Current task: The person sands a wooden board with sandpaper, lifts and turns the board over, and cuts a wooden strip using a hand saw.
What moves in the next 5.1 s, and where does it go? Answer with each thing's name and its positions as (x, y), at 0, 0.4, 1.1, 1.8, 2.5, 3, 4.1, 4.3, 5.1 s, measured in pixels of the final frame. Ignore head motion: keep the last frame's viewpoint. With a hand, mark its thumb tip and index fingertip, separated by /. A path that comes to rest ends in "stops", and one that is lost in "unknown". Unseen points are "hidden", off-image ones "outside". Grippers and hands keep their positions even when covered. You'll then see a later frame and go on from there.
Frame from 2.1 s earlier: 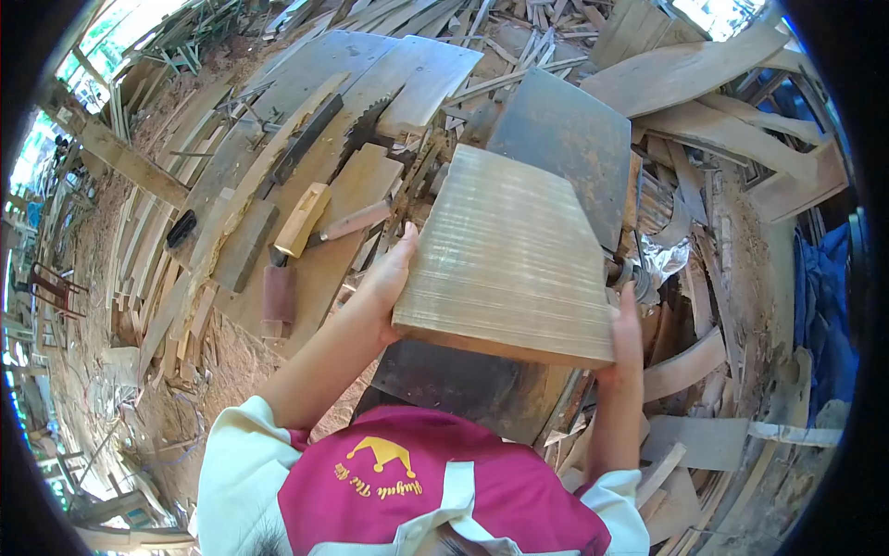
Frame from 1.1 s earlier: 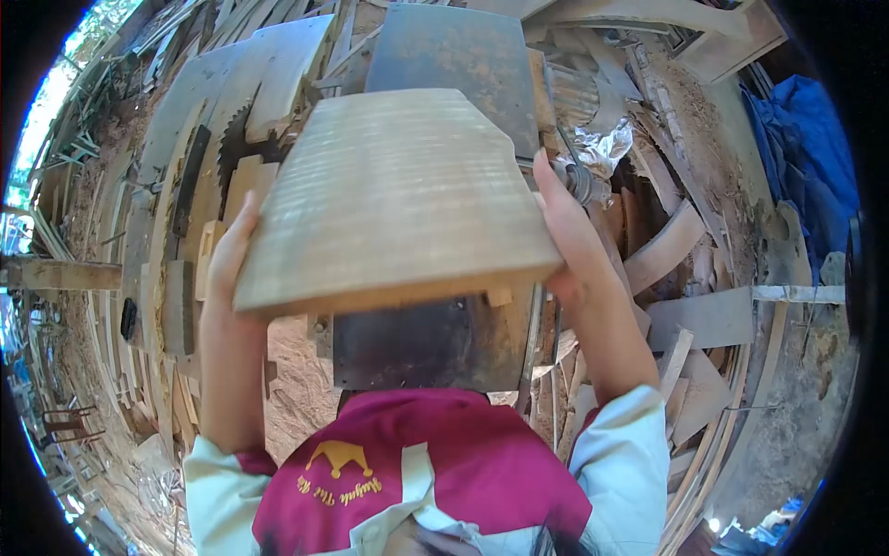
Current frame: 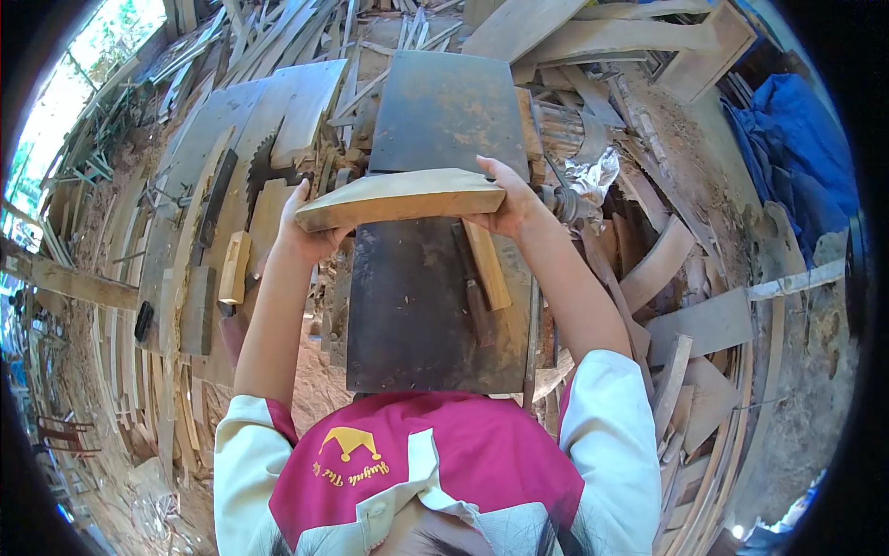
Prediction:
wide wooden board with a clipped corner: (400, 197) (403, 205) (424, 190) (425, 194) (400, 243) (394, 274) stops
long rough-edged wooden strip: (187, 234) (187, 234) (187, 234) (187, 234) (187, 234) (187, 234) (187, 234) (187, 234) (173, 280)
left hand: (300, 181)/(346, 190) (311, 195)/(343, 202) (293, 195)/(328, 187) (298, 196)/(333, 181) (326, 275)/(337, 267) (333, 310)/(338, 304) (287, 360)/(284, 353) (238, 376)/(235, 370) (182, 373)/(169, 375)
right hand: (482, 156)/(456, 177) (484, 169)/(457, 187) (557, 154)/(503, 166) (594, 184)/(524, 182) (473, 254)/(450, 257) (436, 303)/(440, 299) (474, 317)/(485, 315) (482, 313)/(488, 310) (483, 328)/(508, 302)

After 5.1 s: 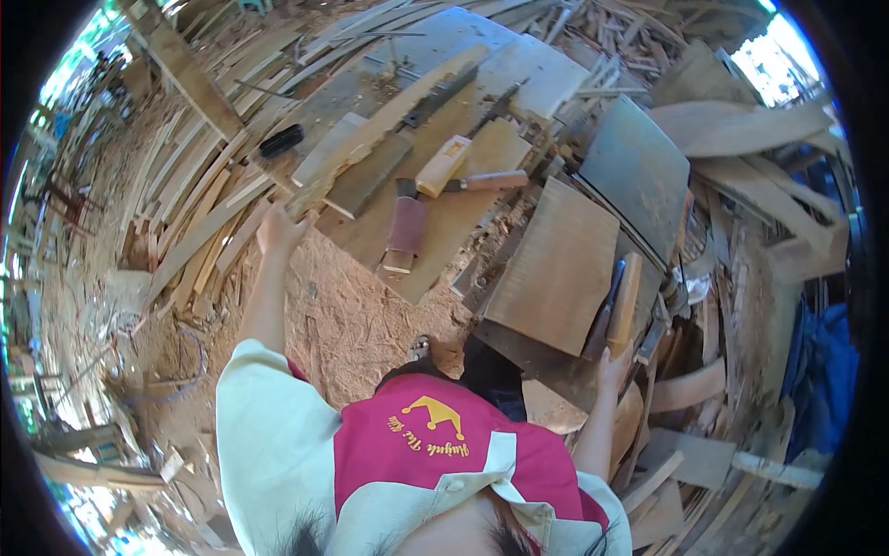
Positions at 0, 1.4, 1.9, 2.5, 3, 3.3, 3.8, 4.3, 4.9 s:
long rough-edged wooden strip: (378, 128) (542, 281) (547, 274) (529, 257) (536, 260) (565, 279) (544, 265) (572, 280) (571, 282)
long thin metal file: (643, 380) (643, 380) (630, 397) (636, 412) (647, 427) (648, 430) (662, 389) (684, 331) (679, 318)
left hand: (311, 217)/(288, 208) (416, 241)/(426, 217) (418, 231)/(426, 205) (384, 200)/(392, 173) (398, 192)/(411, 159) (588, 272)/(597, 253) (610, 321)/(617, 300) (633, 336)/(628, 307) (634, 340)/(621, 312)
right hand: (606, 348)/(632, 340) (608, 409)/(604, 419) (590, 414)/(593, 419) (597, 431)/(594, 438) (613, 446)/(608, 450) (606, 454)/(605, 454) (614, 420)/(608, 422) (655, 354)/(649, 358) (644, 345)/(639, 348)

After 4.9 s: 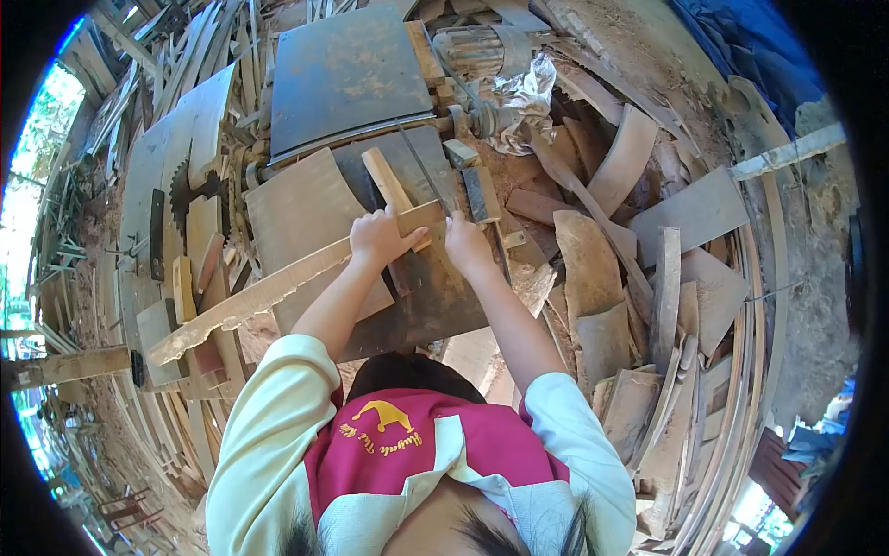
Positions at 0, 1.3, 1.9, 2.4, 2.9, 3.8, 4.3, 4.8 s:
long thin metal file: (425, 171) (423, 174) (437, 200) (464, 250) (442, 209) (460, 241) (436, 197) (422, 177)
right hand: (448, 221)/(453, 225) (445, 219)/(448, 229) (463, 248)/(469, 258) (492, 309)/(498, 314) (465, 266)/(470, 274) (489, 299)/(495, 308) (459, 250)/(465, 263) (445, 222)/(452, 235)

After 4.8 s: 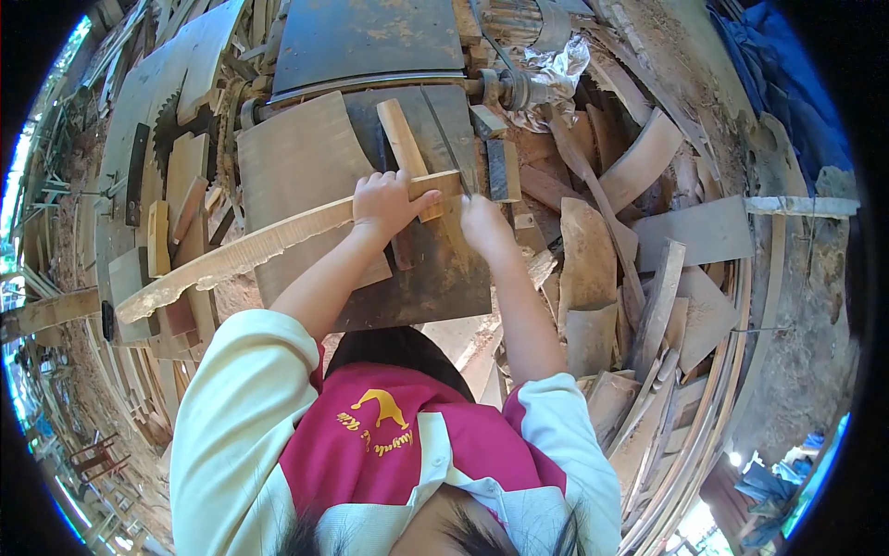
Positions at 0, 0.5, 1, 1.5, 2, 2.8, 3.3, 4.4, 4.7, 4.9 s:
long thin metal file: (444, 142) (479, 213) (463, 188) (442, 141) (473, 206) (451, 154) (482, 229) (452, 151) (473, 217) (471, 210)
right hand: (464, 197)/(467, 212) (504, 285)/(505, 295) (483, 256)/(486, 267) (462, 194)/(466, 204) (496, 273)/(499, 280) (469, 212)/(469, 225) (507, 299)/(509, 307) (468, 209)/(468, 220) (493, 290)/(495, 296) (492, 278)/(495, 287)

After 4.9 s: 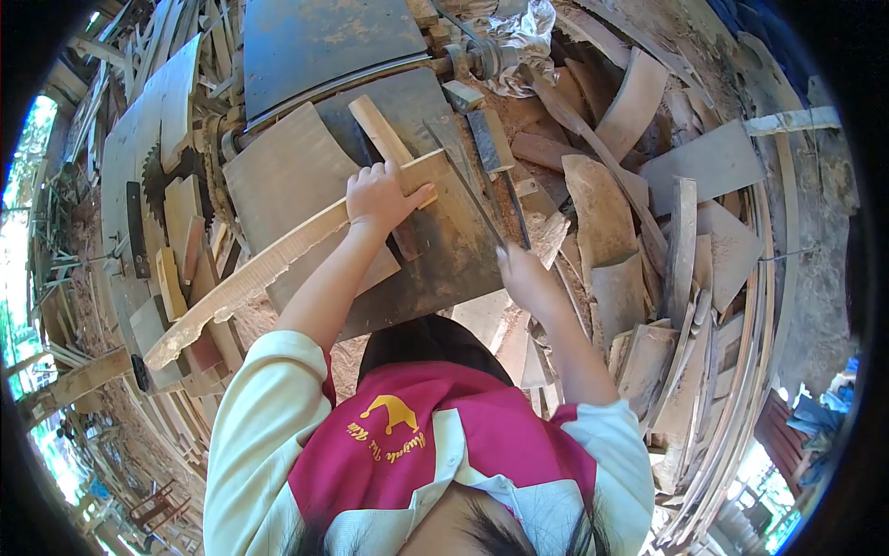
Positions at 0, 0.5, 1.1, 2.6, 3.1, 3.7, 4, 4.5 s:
long thin metal file: (464, 186) (458, 179) (434, 140) (428, 130) (466, 181) (448, 159) (471, 192) (428, 129)
right hand: (500, 250)/(506, 259) (492, 247)/(500, 256) (467, 199)/(474, 210) (453, 179)/(463, 190) (500, 243)/(508, 253) (480, 220)/(487, 231) (506, 259)/(513, 272) (453, 178)/(461, 191)

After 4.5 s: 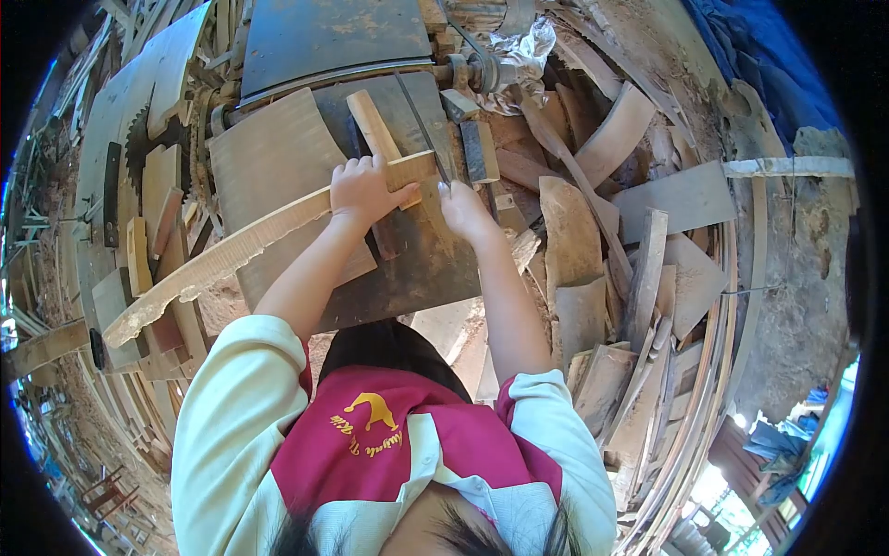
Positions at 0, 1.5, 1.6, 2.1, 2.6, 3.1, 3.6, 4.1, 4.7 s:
long rough-edged wooden strip: (265, 234) (257, 227) (256, 228) (257, 227) (256, 227) (251, 229) (247, 259) (245, 260) (248, 249)
long thin metal file: (424, 132) (426, 141) (424, 137) (413, 113) (457, 203) (418, 125) (434, 173) (429, 171) (419, 156)
left hand: (413, 189)/(376, 173) (407, 172)/(371, 157) (408, 172)/(371, 156) (409, 167)/(369, 156) (408, 168)/(370, 157) (408, 172)/(369, 155) (417, 228)/(379, 203) (409, 231)/(368, 207) (404, 210)/(363, 192)
right hand: (441, 183)/(446, 196) (453, 196)/(458, 210) (449, 186)/(454, 199) (434, 166)/(438, 179) (482, 273)/(488, 283) (443, 176)/(449, 190) (449, 236)/(452, 247) (443, 237)/(448, 247) (436, 213)/(439, 223)

